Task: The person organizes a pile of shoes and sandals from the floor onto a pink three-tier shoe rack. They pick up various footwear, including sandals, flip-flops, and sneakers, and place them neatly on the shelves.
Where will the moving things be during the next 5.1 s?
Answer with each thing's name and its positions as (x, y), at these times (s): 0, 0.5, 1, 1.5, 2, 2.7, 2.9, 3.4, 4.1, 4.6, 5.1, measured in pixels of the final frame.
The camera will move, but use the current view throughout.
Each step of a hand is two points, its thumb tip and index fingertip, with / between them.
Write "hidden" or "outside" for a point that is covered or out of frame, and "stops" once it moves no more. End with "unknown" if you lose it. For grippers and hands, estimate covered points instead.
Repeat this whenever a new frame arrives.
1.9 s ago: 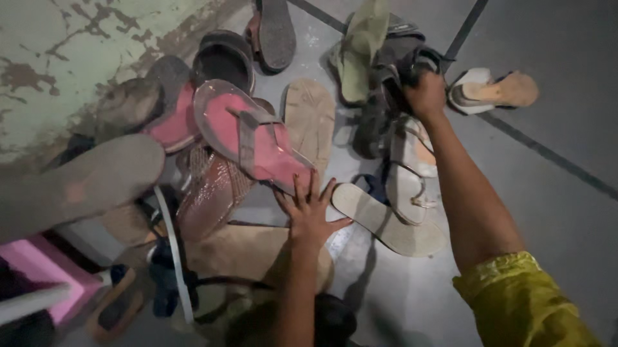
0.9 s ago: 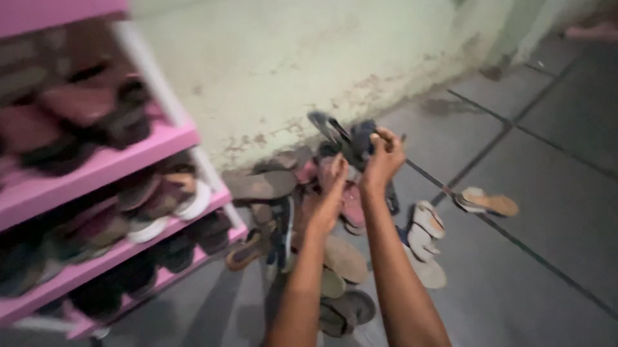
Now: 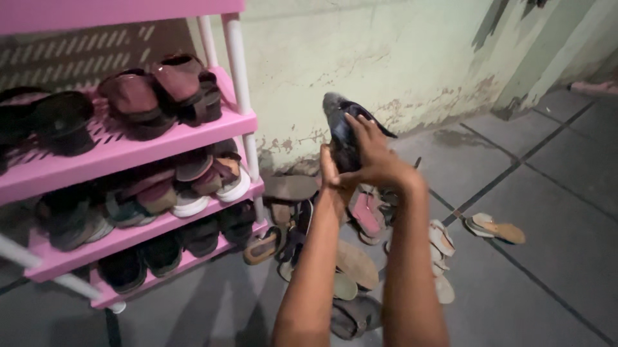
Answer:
navy strapped sandal: (348, 133) (319, 112) (317, 113) (327, 111) (335, 104) (365, 85) (355, 59) outside outside outside outside
left hand: (327, 140)/(354, 129) (309, 142)/(328, 144) (295, 138)/(313, 124) (295, 128)/(321, 113) (321, 148)/(318, 120) (330, 173)/(350, 139) (315, 144)/(322, 128) (100, 147)/outside outside outside outside
right hand: (336, 185)/(347, 114) (316, 170)/(347, 94) (360, 117)/(377, 114) (371, 125)/(389, 109) (356, 123)/(378, 111) (367, 117)/(389, 102) (361, 107)/(385, 86) (141, 81)/outside outside (17, 74)/outside (15, 56)/outside

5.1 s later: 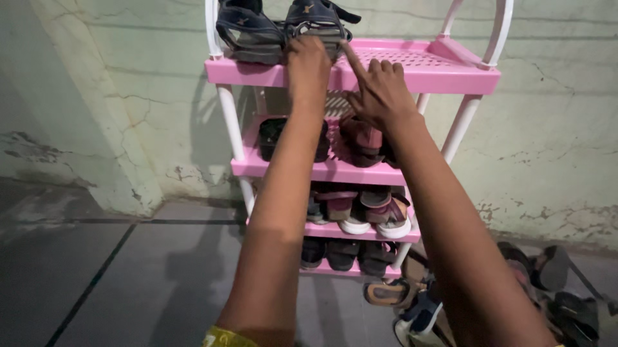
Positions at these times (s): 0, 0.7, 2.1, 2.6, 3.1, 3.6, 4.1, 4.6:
navy strapped sandal: (316, 27) (319, 34) (321, 42) (321, 42) (321, 42) hidden hidden hidden
pink and grey flip-flop: (540, 291) (540, 291) (540, 291) (540, 291) (540, 291) (540, 291) (528, 293) (520, 293)
blue flip-flop with white sole: (423, 308) (423, 308) (423, 308) (423, 308) (423, 308) (423, 308) (423, 308) (437, 288)
left hand: (313, 51)/(303, 42) (265, 61)/(269, 47) (286, 61)/(276, 53) (289, 64)/(276, 55) (355, 117)/(361, 92) (494, 241)/(509, 225) (451, 312)/(460, 293) (437, 322)/(450, 308)
right hand: (348, 94)/(354, 43) (349, 101)/(332, 48) (360, 128)/(367, 62) (372, 146)/(378, 90) (520, 227)/(522, 192) (541, 276)/(547, 255) (519, 340)/(522, 320) (525, 344)/(544, 327)

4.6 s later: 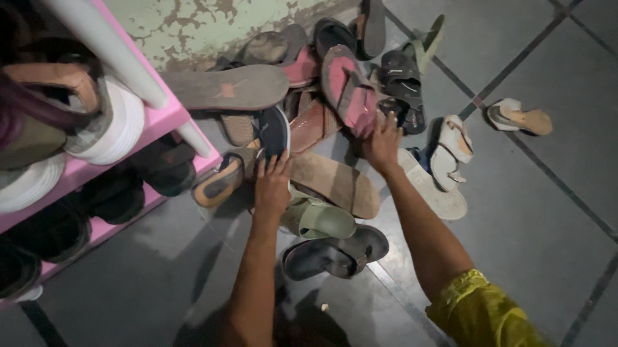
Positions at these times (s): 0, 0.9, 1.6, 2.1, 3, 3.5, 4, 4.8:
pink and grey flip-flop: (349, 92) (343, 104) (293, 73) outside hidden hidden hidden hidden
blue flip-flop with white sole: (273, 135) (272, 139) hidden hidden (195, 322) (195, 322) (195, 322) hidden
left hand: (284, 183)/(289, 159) (295, 179)/(294, 168) (299, 143)/(303, 112) (268, 121)/(269, 64) unknown
right hand: (368, 137)/(378, 110) (352, 151)/(362, 149) (366, 99)/(343, 103) outside unknown

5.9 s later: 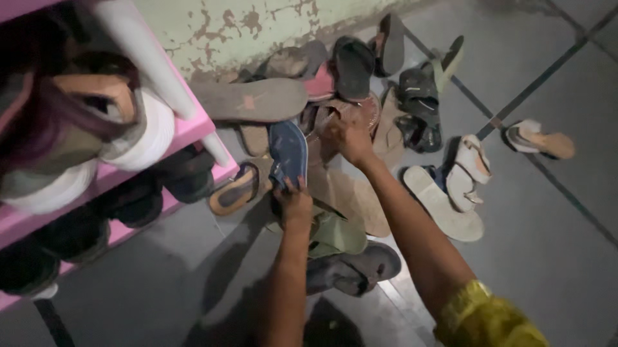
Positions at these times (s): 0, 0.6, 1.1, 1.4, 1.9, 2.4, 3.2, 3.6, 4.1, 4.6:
pink and grey flip-flop: (320, 85) (319, 94) (314, 87) (322, 94) (377, 91) hidden hidden hidden hidden hidden
blue flip-flop with white sole: (288, 154) (291, 162) (289, 165) (290, 169) (289, 251) stops
left hand: (303, 194)/(300, 179) (304, 204)/(303, 185) (307, 203)/(304, 187) (307, 201)/(306, 187) (302, 183)/(288, 163) unknown
right hand: (335, 135)/(336, 127) (314, 137)/(314, 117) (334, 96)/(330, 89) (343, 87)/(337, 73) (410, 79)/(394, 39) unknown

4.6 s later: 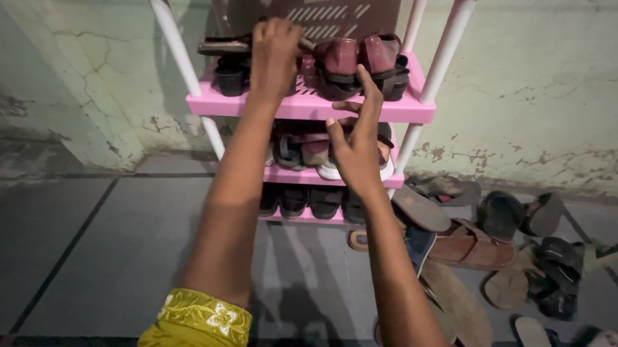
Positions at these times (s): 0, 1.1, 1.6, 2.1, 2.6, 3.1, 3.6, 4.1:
left hand: (290, 50)/(299, 31) (280, 49)/(284, 36) (275, 50)/(279, 24) (282, 59)/(282, 50) (294, 82)/(288, 31) (322, 81)/(341, 40) (416, 151)/(437, 123) (422, 219)/(432, 194)
right hand: (330, 122)/(362, 68) (335, 132)/(350, 82) (337, 134)/(353, 82) (336, 139)/(349, 84) (338, 144)/(357, 89) (360, 137)/(394, 84) (428, 148)/(472, 107) (482, 205)/(512, 180)

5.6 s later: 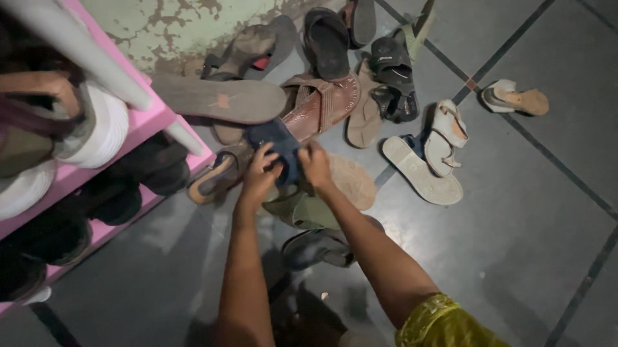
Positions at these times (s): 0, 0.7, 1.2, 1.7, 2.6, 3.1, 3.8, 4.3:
blue flip-flop with white sole: (276, 149) (303, 144) (303, 144) (305, 143) (337, 121) (302, 118) (236, 54) (185, 74)
blue flip-flop with white sole: (422, 171) (431, 178) (340, 112) (253, 142) (246, 141) (199, 230) hidden outside
left hand: (280, 168)/(271, 145) (288, 166)/(282, 148) (267, 138)/(279, 146) (266, 160)/(256, 147) (228, 126)/(220, 130) (217, 164)/(208, 159) (100, 240)/(79, 185) outside/(18, 288)
right hand: (302, 151)/(305, 150) (386, 160)/(389, 138) (340, 117)/(343, 95) (324, 164)/(334, 136) (358, 101)/(372, 112) (336, 121)/(343, 108) (283, 115)/(275, 137) (254, 140)/(255, 137)

